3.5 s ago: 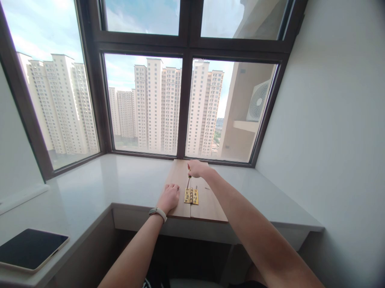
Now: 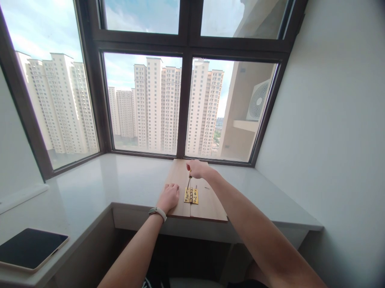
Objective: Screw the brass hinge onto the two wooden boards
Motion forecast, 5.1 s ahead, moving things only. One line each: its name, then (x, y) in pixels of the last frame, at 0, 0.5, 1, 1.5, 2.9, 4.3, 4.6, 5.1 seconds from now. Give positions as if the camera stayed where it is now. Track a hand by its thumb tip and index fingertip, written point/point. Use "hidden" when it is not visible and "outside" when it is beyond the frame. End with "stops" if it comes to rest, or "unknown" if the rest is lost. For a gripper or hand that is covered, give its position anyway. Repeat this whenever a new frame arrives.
yellow and black screwdriver: (190, 176) (199, 173) (210, 177) (209, 175) (205, 180) (202, 183) stops
small metal screw: (187, 189) (191, 186) (196, 186) (202, 188) stops
left hand: (179, 190)/(180, 189) (179, 189)/(181, 188) (179, 190)/(180, 188) (179, 190)/(180, 188) (179, 190)/(180, 188) (199, 209)/(192, 186) stops
right hand: (192, 177)/(189, 172) (202, 171)/(201, 168) (213, 176)/(214, 175) (212, 173)/(212, 173) (205, 177)/(207, 178) (202, 178)/(204, 179) (200, 177)/(203, 177) (203, 179)/(203, 179)

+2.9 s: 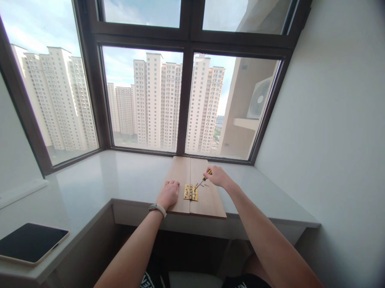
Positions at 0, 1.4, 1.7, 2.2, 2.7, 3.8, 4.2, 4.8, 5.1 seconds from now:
left hand: (179, 187)/(180, 185) (199, 206)/(192, 184) stops

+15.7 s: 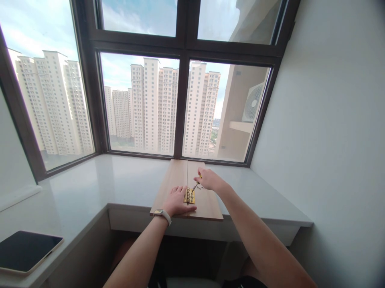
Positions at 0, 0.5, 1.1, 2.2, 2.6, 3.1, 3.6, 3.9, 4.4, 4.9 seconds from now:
yellow and black screwdriver: (198, 182) (198, 182) (199, 182) (198, 182) (199, 182) (199, 181) (200, 179) (209, 177) (222, 186) (209, 189)
small metal screw: (192, 190) (192, 190) (193, 190) (192, 190) (193, 190) (192, 190) (194, 187) (196, 189) (201, 185) (199, 186)
left hand: (196, 208)/(189, 186) (196, 208)/(189, 187) (196, 208)/(189, 186) (196, 208)/(189, 186) (196, 208)/(189, 187) (195, 205)/(189, 187) (192, 191)/(194, 188) (193, 191)/(195, 193) (200, 185)/(199, 187) (182, 186)/(184, 187)
right hand: (196, 177)/(199, 176) (197, 177)/(200, 177) (197, 176)/(201, 176) (197, 178)/(200, 177) (199, 180)/(198, 178) (202, 181)/(199, 179) (204, 179)/(202, 177) (214, 177)/(213, 175) (226, 186)/(227, 187) (212, 188)/(212, 188)

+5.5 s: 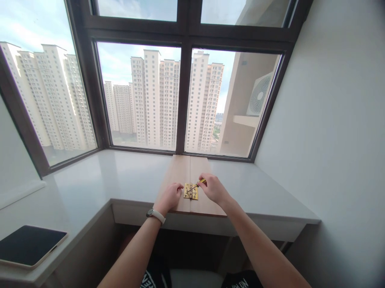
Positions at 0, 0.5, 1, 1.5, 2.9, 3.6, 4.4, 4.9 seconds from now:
yellow and black screwdriver: (199, 184) (196, 181) (190, 179) stops
left hand: (181, 189)/(184, 189) (181, 189)/(184, 189) (184, 189)/(188, 189) (192, 183)/(193, 179) (195, 178)/(191, 176) (193, 177)/(188, 176) (195, 179)/(193, 176) (193, 178)/(193, 175)
right hand: (200, 182)/(200, 182) (197, 181)/(196, 181) (188, 179)/(189, 176) (189, 179)/(187, 175) (189, 169)/(192, 171) (187, 170)/(191, 171) (191, 172)/(191, 173) (190, 170)/(193, 170)

